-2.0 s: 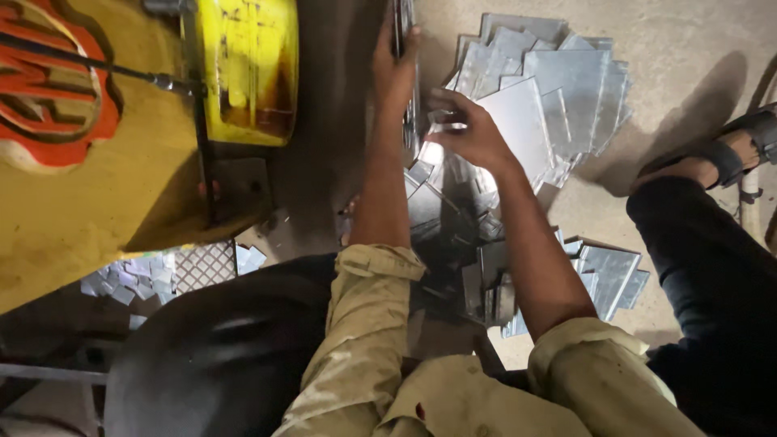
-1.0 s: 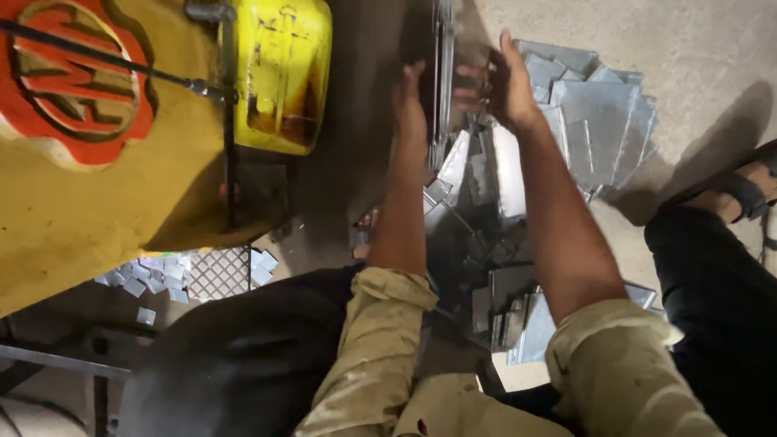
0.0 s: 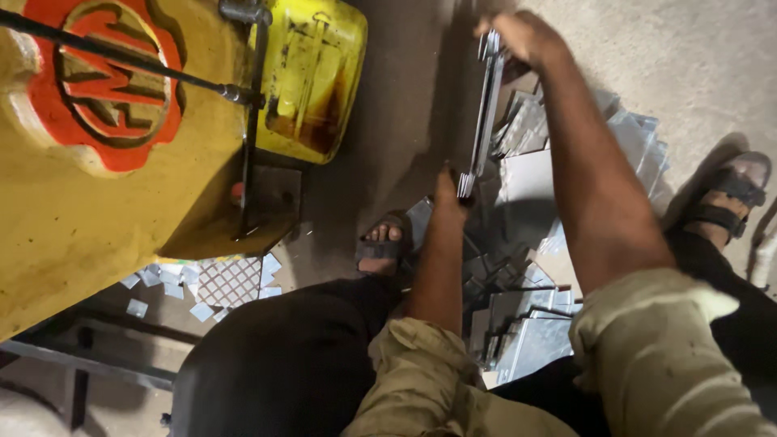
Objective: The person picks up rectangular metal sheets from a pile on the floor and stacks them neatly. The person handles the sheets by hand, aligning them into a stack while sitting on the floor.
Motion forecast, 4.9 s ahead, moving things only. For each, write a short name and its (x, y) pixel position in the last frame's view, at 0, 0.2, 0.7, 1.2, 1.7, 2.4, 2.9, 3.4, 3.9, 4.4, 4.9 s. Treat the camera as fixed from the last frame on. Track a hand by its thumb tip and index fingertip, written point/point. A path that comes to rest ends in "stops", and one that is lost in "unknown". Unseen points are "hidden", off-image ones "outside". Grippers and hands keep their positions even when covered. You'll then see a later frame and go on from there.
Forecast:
stack of metal sheets: (483, 115) (480, 120) (490, 121) (465, 81) (461, 78) (462, 102) (449, 78) outside outside (729, 174) (740, 192)
left hand: (446, 163)/(462, 166) (447, 161)/(460, 168) (445, 168)/(459, 174) (413, 120)/(390, 111) (402, 118)/(387, 106) (414, 126)/(392, 111) (388, 74)/(365, 73) outside outside/(768, 137) (750, 126)/(743, 108) (766, 150)/(773, 131)
right hand: (479, 33)/(482, 36) (459, 39)/(469, 29) (506, 58)/(515, 48) (528, 66)/(536, 53) (522, 78)/(532, 54) (504, 93)/(518, 71) (509, 77)/(516, 65) outside outside (729, 224)/(708, 223) (720, 233)/(699, 240)

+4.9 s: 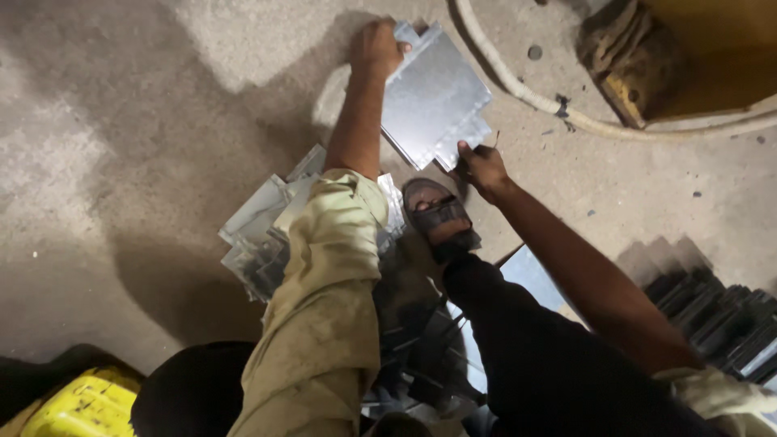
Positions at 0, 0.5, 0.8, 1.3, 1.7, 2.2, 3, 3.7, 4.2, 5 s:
stack of metal sheets: (433, 95) (424, 103) (416, 106) (416, 107) (423, 105) (426, 116) (422, 120) (417, 112) (410, 123) (410, 123)
left hand: (407, 46)/(392, 27) (395, 71)/(383, 25) (374, 102)/(352, 67) (377, 116)/(335, 80) (390, 122)/(362, 106) (291, 177)/(281, 167) (413, 167)/(373, 148) (420, 128)/(371, 115) (258, 307)/(256, 302) (288, 384)/(281, 366)
right hand: (460, 140)/(458, 157) (449, 173)/(457, 154) (429, 166)/(462, 121) (462, 129)/(483, 101) (497, 95)/(518, 67) (442, 167)/(471, 100) (446, 105)/(481, 58) (442, 112)/(454, 58) (353, 165)/(339, 108) (389, 350)/(381, 336)

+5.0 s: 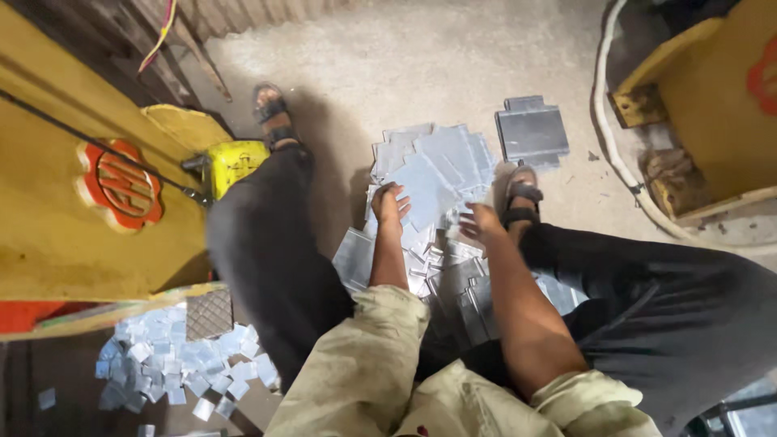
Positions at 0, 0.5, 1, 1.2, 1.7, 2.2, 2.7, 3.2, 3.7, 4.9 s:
bundle of metal sheets: hidden (422, 183) (423, 184) (421, 177) (435, 173) (389, 135) (373, 142) (369, 137) (381, 151) (389, 164)
notched metal sheet: (452, 155) (452, 155) (452, 155) (452, 155) (452, 155) (452, 164) (447, 151) (393, 162) hidden hidden
left hand: (396, 185)/(395, 180) (405, 192)/(397, 183) (415, 199)/(407, 190) (428, 187)/(422, 177) (415, 182)/(406, 181) (391, 144)/(384, 132) (373, 157)/(369, 144) (371, 125)/(358, 116) (378, 146)/(369, 127) (386, 149)/(372, 129)
right hand: (467, 198)/(462, 199) (439, 204)/(445, 213) (437, 202)/(455, 207) (437, 183)/(458, 186) (448, 188)/(462, 182) (471, 170)/(502, 148) (480, 154)/(480, 155) (408, 200)/(411, 185) (461, 163)/(479, 121) (461, 164)/(464, 162)

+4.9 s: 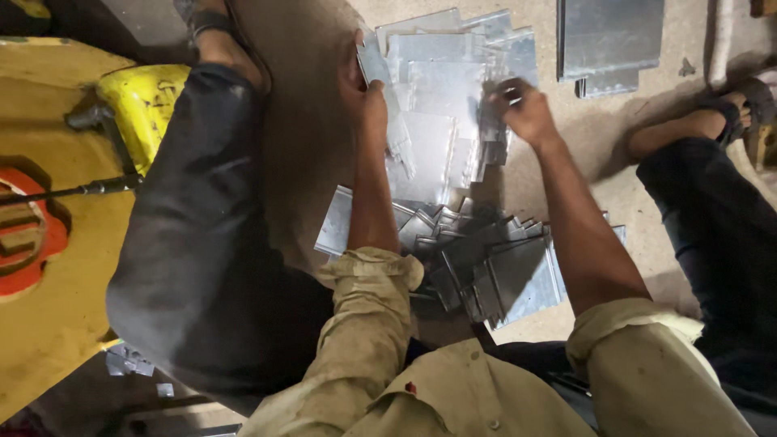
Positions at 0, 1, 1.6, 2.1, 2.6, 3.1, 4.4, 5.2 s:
bundle of metal sheets: (386, 103) (301, 119) (354, 120) (349, 125) (350, 126) (349, 126) (354, 123) (346, 124)
notched metal sheet: (427, 158) (411, 160) hidden hidden hidden hidden hidden hidden
notched metal sheet: hidden hidden (468, 93) (471, 100) (452, 102) hidden hidden hidden
left hand: (381, 78)/(356, 42) (294, 100)/(267, 61) (340, 104)/(322, 69) (324, 98)/(308, 68) (322, 88)/(311, 73) (322, 79)/(316, 64) (341, 82)/(330, 64) (334, 87)/(322, 69)
right hand: (495, 99)/(498, 91) (450, 138)/(451, 131) (432, 136)/(488, 85) (478, 121)/(521, 100) (498, 112)/(498, 103) (400, 146)/(433, 97) (438, 109)/(467, 55) (431, 195)/(427, 147)

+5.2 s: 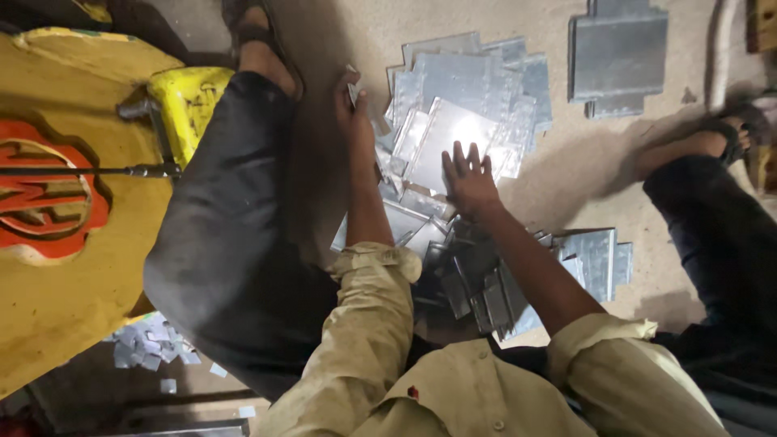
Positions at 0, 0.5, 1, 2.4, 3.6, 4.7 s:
notched metal sheet: (452, 146) (412, 109) hidden hidden hidden hidden
left hand: (364, 93)/(354, 76) (351, 86)/(355, 79) (357, 86)/(356, 75) (357, 86)/(354, 74) (353, 87)/(357, 82) (348, 90)/(355, 84)
right hand: (447, 199)/(446, 153) (446, 118)/(440, 101) (438, 94)/(459, 55) (390, 131)/(386, 111) (430, 174)/(437, 149) (512, 73)/(469, 85)

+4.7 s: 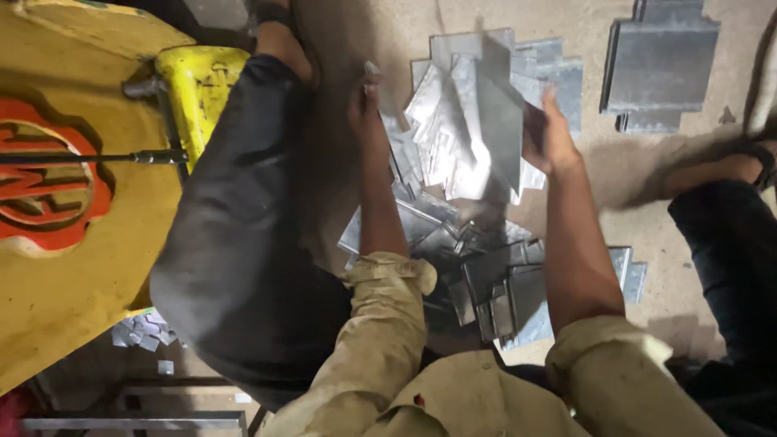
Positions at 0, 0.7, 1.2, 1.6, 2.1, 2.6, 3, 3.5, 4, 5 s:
notched metal sheet: (500, 121) (413, 124) hidden hidden hidden hidden hidden hidden hidden hidden
notched metal sheet: hidden (494, 121) (497, 136) (494, 123) (405, 122) (403, 133) hidden hidden hidden hidden
notched metal sheet: hidden hidden hidden hidden (493, 150) (493, 150) (496, 153) (487, 128) hidden hidden
notched metal sheet: hidden hidden hidden hidden hidden hidden hidden hidden (499, 137) (431, 109)
left hand: (372, 91)/(379, 85) (382, 90)/(381, 78) (386, 91)/(382, 80) (384, 88)/(381, 76) (369, 88)/(377, 76) (381, 92)/(373, 75) (380, 93)/(377, 82) (380, 87)/(384, 78) (392, 89)/(386, 71) (390, 87)/(387, 72)
right hand: (550, 90)/(501, 95) (418, 136)/(420, 128) (559, 125)/(568, 121) (554, 118)/(557, 124) (434, 169)/(433, 175) (421, 171)/(413, 186) (474, 191)/(496, 169) (501, 170)/(499, 148) (439, 136)/(435, 130) (455, 140)/(454, 117)

